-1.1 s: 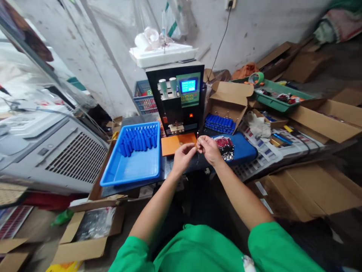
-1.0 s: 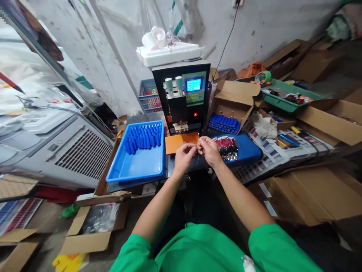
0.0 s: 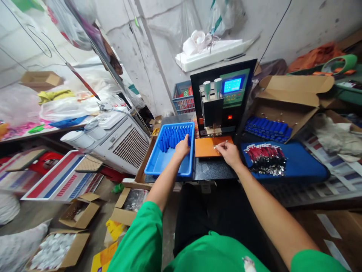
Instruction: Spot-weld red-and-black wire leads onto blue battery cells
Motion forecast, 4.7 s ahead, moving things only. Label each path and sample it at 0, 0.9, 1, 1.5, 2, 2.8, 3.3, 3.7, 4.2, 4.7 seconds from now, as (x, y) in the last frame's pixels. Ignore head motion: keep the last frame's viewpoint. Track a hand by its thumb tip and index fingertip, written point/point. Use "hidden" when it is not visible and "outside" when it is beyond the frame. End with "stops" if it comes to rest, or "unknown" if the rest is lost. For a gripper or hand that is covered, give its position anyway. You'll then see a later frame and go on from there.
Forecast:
red-and-black wire lead: (221, 145) (222, 143) (223, 141) (218, 136) (217, 136) (218, 135) (220, 138) (221, 138) (219, 143) (220, 142)
blue battery cell: (186, 139) (208, 141) (210, 141) (213, 138) (212, 138) (213, 138) (214, 138) stops
left hand: (188, 146)/(187, 135) (213, 143)/(209, 137) (216, 143)/(213, 138) (219, 141)/(217, 138) (218, 141)/(217, 137) (219, 141)/(217, 138) (216, 141)/(213, 137) (210, 150)/(210, 150) (214, 146)/(214, 148) (214, 148)/(217, 144)
right hand: (216, 145)/(218, 148) (220, 141)/(222, 144) (222, 140)/(223, 143) (217, 134)/(217, 137) (215, 134)/(215, 137) (216, 134)/(216, 137) (220, 138)/(221, 143) (221, 137)/(223, 143) (219, 142)/(220, 145) (222, 140)/(223, 143)

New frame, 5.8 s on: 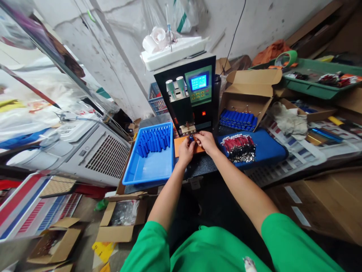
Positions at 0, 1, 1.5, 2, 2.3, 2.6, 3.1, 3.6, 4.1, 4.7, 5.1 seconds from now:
red-and-black wire lead: (195, 137) hidden hidden (196, 136) (195, 140) (208, 141) (257, 116) (255, 114) hidden hidden hidden
blue battery cell: (191, 140) (190, 139) (190, 139) (191, 139) (192, 141) (203, 136) (255, 116) stops

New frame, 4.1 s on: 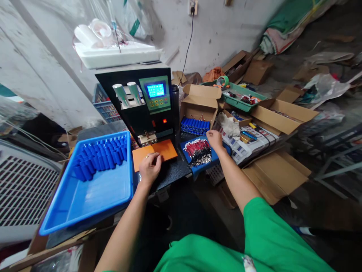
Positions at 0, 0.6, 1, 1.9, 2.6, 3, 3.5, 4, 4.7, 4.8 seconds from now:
red-and-black wire lead: hidden hidden (201, 150) (203, 147) (178, 161) (161, 170) (150, 179) (148, 180) (159, 172) (160, 171)
left hand: (160, 156)/(159, 155) (160, 156)/(160, 155) (160, 156)/(160, 155) (159, 156)/(160, 155) (171, 162)/(171, 157) (160, 169)/(162, 169) (149, 183)/(148, 189) (148, 186)/(145, 192) (125, 168)/(124, 156) (125, 167)/(126, 159)
right hand: (208, 133)/(206, 132) (203, 147)/(201, 150) (203, 151)/(202, 153) (204, 148)/(204, 150) (179, 158)/(182, 158) (162, 172)/(165, 173) (147, 183)/(152, 183) (145, 185)/(150, 185) (153, 176)/(159, 177) (154, 175)/(160, 176)

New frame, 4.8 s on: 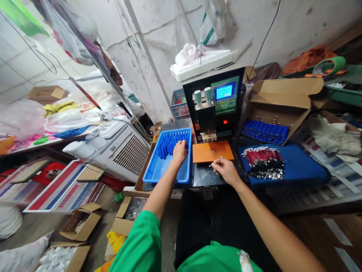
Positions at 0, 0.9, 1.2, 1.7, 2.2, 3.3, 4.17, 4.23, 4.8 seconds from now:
red-and-black wire lead: (215, 162) (229, 147) (220, 141) (214, 140) (214, 140) (215, 142) (217, 144) (217, 147) (213, 153)
blue battery cell: (183, 142) (208, 145) (209, 144) (209, 144) (209, 144) (211, 145) stops
left hand: (186, 150)/(187, 144) (213, 148)/(212, 148) (215, 147)/(214, 146) (215, 147)/(214, 144) (214, 147)/(214, 144) (213, 149)/(212, 144) (211, 156)/(211, 158) (211, 156)/(211, 158) (211, 153)/(210, 155)
right hand: (210, 163)/(214, 166) (225, 146)/(226, 149) (218, 140)/(219, 142) (212, 140)/(212, 142) (213, 140)/(212, 142) (215, 143)/(216, 146) (217, 143)/(218, 146) (217, 145)/(218, 147) (214, 152)/(215, 154)

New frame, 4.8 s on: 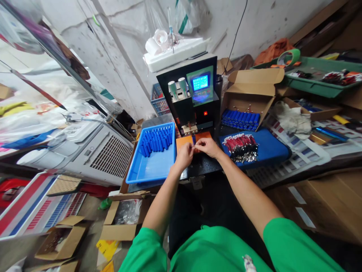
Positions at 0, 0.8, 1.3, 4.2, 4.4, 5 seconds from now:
red-and-black wire lead: (195, 147) (201, 139) (200, 137) (197, 136) (198, 140) (240, 124)
blue battery cell: (194, 139) (194, 144) (192, 140) (193, 138) (195, 140) (235, 121)
left hand: (194, 147)/(193, 149) (196, 146)/(195, 138) (196, 141)/(196, 142) stops
right hand: (195, 146)/(197, 147) (201, 136)/(203, 139) (200, 135)/(203, 138) (196, 134)/(196, 139) (196, 139)/(197, 141) (236, 123)/(236, 119)

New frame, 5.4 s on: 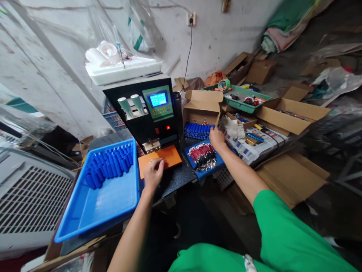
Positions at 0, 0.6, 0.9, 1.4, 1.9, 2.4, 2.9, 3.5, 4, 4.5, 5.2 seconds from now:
red-and-black wire lead: hidden hidden hidden (213, 147) (217, 142) (203, 146) (183, 151) (165, 164) (167, 161) (167, 160) (169, 158)
blue battery cell: hidden hidden hidden hidden hidden hidden hidden hidden hidden (124, 166) (159, 159)
left hand: (163, 161)/(163, 161) (164, 161)/(164, 161) (164, 161)/(164, 161) (164, 161)/(164, 161) (164, 161)/(164, 161) (164, 161)/(165, 162) (167, 165)/(167, 163) (164, 167)/(166, 170) (143, 170)/(143, 168) (131, 172)/(128, 167) (163, 161)/(161, 159)
right hand: (214, 131)/(213, 128) (211, 134)/(211, 131) (213, 143)/(214, 146) (212, 146)/(214, 147) (215, 138)/(218, 140) unknown

